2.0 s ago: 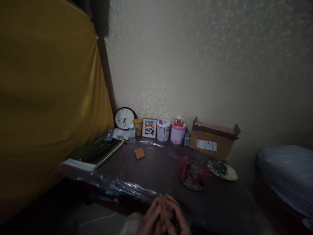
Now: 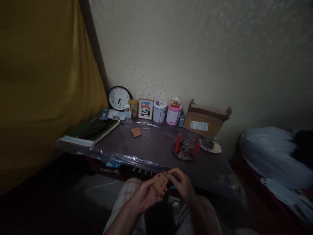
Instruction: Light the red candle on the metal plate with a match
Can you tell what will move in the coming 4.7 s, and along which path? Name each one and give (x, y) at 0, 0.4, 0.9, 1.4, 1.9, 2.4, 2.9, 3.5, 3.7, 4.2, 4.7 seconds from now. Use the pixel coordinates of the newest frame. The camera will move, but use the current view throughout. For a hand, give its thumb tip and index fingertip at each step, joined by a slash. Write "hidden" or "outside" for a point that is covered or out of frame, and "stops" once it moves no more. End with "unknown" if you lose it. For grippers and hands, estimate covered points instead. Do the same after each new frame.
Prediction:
small brown matchbox: (161, 183) (161, 187) (161, 186) (160, 185) (160, 184) (160, 185) (160, 185) (161, 182) (159, 178) (157, 170) (157, 171)
wooden matchstick: hidden hidden hidden hidden hidden hidden hidden (169, 170) (164, 170) (158, 178) (159, 176)
left hand: (158, 177)/(165, 175) (159, 179)/(165, 180) (158, 178)/(165, 179) (157, 179)/(163, 180) (157, 179)/(163, 179) (157, 179)/(164, 178) (157, 179)/(164, 174) (157, 177)/(163, 170) (156, 173)/(159, 165) (152, 168)/(154, 161) (152, 168)/(155, 165)
right hand: (168, 174)/(168, 176) (170, 182)/(167, 183) (168, 178)/(165, 180) (168, 177)/(164, 179) (166, 177)/(163, 179) (165, 176)/(163, 180) (168, 177)/(167, 179) (173, 169)/(172, 172) (168, 170)/(168, 173) (162, 179)/(160, 182) (163, 176)/(162, 179)

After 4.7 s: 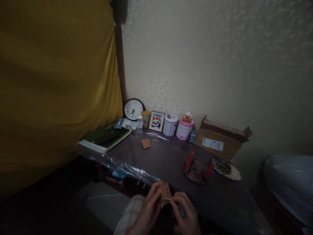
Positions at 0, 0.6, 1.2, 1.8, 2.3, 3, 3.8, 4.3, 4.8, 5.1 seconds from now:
small brown matchbox: (165, 192) (169, 192) (167, 195) (168, 194) (167, 193) (168, 194) (171, 197) (174, 199) (173, 197) (174, 195)
wooden matchstick: (168, 199) (172, 197) (172, 197) (176, 195) (176, 195) (175, 194) (177, 194) (179, 199) (180, 196) (179, 195)
left hand: (161, 188)/(164, 185) (166, 199)/(166, 183) (167, 197)/(165, 185) (167, 196)/(166, 187) (167, 195)/(166, 188) (167, 196)/(168, 190) (168, 201)/(171, 193) (171, 202)/(172, 197) (170, 198)/(172, 195) (171, 198)/(172, 194)
right hand: (173, 200)/(171, 203) (176, 199)/(174, 202) (177, 198)/(175, 202) (182, 198)/(178, 199) (181, 198)/(177, 200) (179, 197)/(175, 195) (183, 202)/(178, 197) (186, 205)/(180, 200) stops

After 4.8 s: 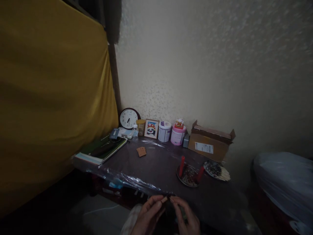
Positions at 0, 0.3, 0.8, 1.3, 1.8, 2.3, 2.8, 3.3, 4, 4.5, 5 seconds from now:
small brown matchbox: (164, 200) (165, 199) (164, 194) (165, 194) (164, 194) (165, 195) (165, 195) (165, 194) (166, 193) (166, 193) (164, 194)
wooden matchstick: (171, 200) (170, 198) (174, 193) (179, 199) (179, 190) (173, 193) (172, 194) (172, 193) (173, 191) (176, 190) (183, 184)
left hand: (161, 202)/(163, 199) (161, 202)/(163, 198) (161, 197)/(162, 192) (161, 195)/(162, 190) (162, 197)/(163, 191) (163, 198)/(163, 192) (162, 198)/(163, 193) (162, 197)/(163, 191) (163, 195)/(164, 190) (163, 194)/(163, 188) (160, 196)/(160, 192)
right hand: (176, 206)/(171, 202) (176, 206)/(172, 201) (178, 201)/(175, 199) (181, 201)/(176, 197) (182, 192)/(180, 190) (177, 197)/(175, 195) (177, 199)/(173, 197) (177, 200)/(173, 196) (178, 198)/(175, 194) (181, 193)/(177, 190) (189, 186)/(187, 187)

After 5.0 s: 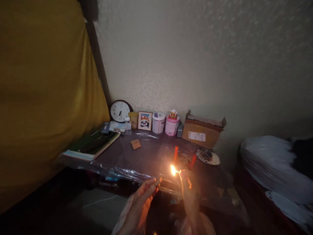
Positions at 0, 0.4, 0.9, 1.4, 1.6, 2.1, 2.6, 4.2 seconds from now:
small brown matchbox: (158, 183) (156, 184) (155, 187) (154, 189) (154, 189) (154, 189) (155, 190) (158, 214)
wooden matchstick: (177, 172) (182, 169) (184, 168) (184, 167) (184, 167) (183, 167) (183, 168) (180, 180)
left hand: (155, 185)/(155, 181) (152, 187)/(153, 183) (151, 189)/(153, 184) (151, 190)/(154, 186) (151, 190)/(154, 186) (151, 191)/(154, 187) (152, 193)/(155, 188) (158, 219)/(160, 211)
right hand: (182, 173)/(181, 174) (186, 172)/(185, 172) (189, 170)/(187, 171) (189, 170)/(187, 171) (190, 170)/(188, 171) (189, 170)/(187, 170) (189, 171)/(187, 172) (185, 186)/(183, 185)

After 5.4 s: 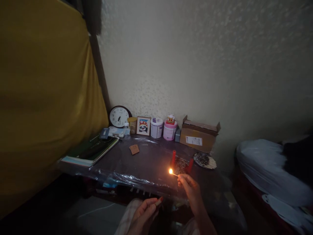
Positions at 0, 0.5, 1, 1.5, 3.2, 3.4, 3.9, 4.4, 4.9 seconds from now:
wooden matchstick: (175, 174) (177, 165) (181, 153) (181, 150) (179, 149) stops
right hand: (179, 175)/(178, 179) (182, 166)/(180, 168) (186, 155)/(184, 157) (185, 151)/(185, 153) (183, 151)/(182, 153) (183, 150)/(182, 153) stops

